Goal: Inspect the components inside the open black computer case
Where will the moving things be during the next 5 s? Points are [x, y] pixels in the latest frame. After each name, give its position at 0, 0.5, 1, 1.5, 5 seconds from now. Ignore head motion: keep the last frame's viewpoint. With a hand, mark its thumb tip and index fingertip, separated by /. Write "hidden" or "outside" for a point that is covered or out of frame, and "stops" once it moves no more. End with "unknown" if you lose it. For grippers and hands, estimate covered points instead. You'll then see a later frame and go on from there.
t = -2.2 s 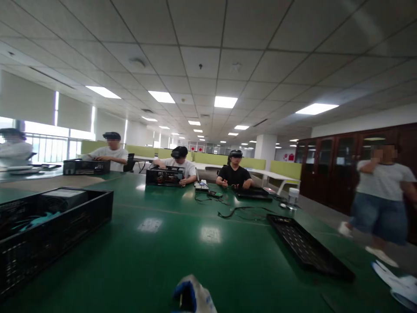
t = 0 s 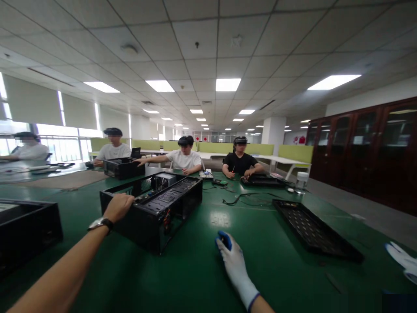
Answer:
black computer case with drive bays: [153, 205] outside outside outside outside
CPU cooler with black fan: hidden [104, 274] [100, 302] outside hidden
left hand: [141, 202]/[132, 207] outside outside/[138, 267] outside/[54, 285] unknown
right hand: [218, 237]/[219, 233] [240, 234]/[243, 228] [160, 270]/[168, 242] outside unknown

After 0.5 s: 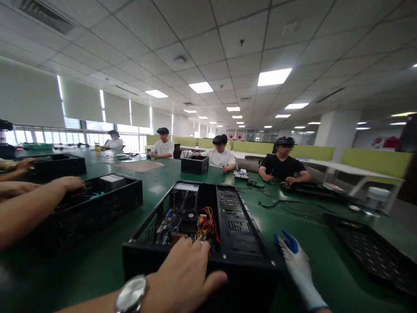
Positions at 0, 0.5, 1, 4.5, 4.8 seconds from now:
black computer case with drive bays: [199, 243] [190, 268] [155, 198] stops
CPU cooler with black fan: [188, 224] [180, 242] [159, 231] hidden hidden
left hand: [227, 273]/[209, 259] [180, 260]/[195, 232] [145, 246]/[164, 223] unknown
right hand: [281, 232]/[284, 230] [219, 233]/[222, 218] [176, 255]/[175, 252] unknown

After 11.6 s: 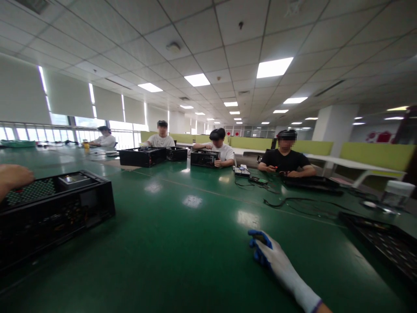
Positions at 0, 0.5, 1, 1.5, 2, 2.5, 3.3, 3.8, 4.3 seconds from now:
black computer case with dark motherboard: [205, 158] [205, 158] [205, 158] [199, 178] [200, 187] outside outside stops
round finned CPU cooler: hidden hidden hidden hidden hidden outside [153, 289] outside [150, 271]
right hand: [259, 236]/[255, 232] [257, 236]/[253, 232] [260, 234]/[255, 229] [254, 244]/[250, 235] [261, 232]/[256, 228] [271, 241]/[261, 232] [282, 271]/[273, 233] [146, 300]/[133, 298] [220, 216]/[219, 217]

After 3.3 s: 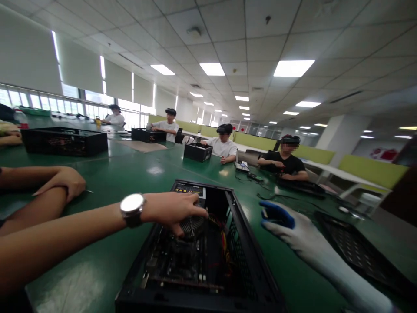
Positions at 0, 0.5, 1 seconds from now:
round finned CPU cooler: [191, 223] [171, 223] [198, 209]
left hand: [178, 233]/[207, 217] [148, 237]/[187, 212] [195, 228]/[198, 199]
right hand: [261, 221]/[260, 207] [178, 235]/[170, 233] [231, 193]/[229, 194]

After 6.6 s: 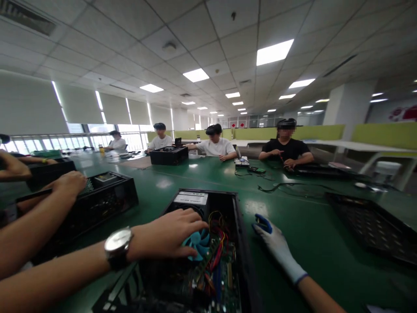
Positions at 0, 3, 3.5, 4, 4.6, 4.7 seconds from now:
black computer case with blue fan: [192, 256] [197, 191] stops
left hand: [196, 260]/[209, 236] [227, 275]/[243, 270] unknown

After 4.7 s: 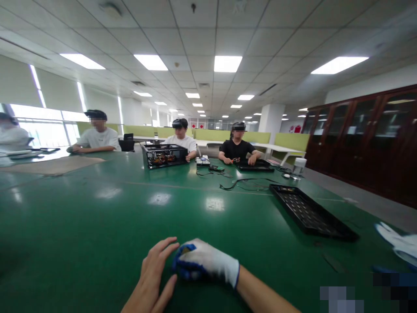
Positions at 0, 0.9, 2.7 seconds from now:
black computer case with drive bays: [165, 156] [165, 156] [122, 307]
left hand: [166, 270]/[175, 246] [161, 252]/[172, 235] outside/[112, 264]
right hand: [175, 257]/[179, 262] [207, 216]/[202, 218] unknown

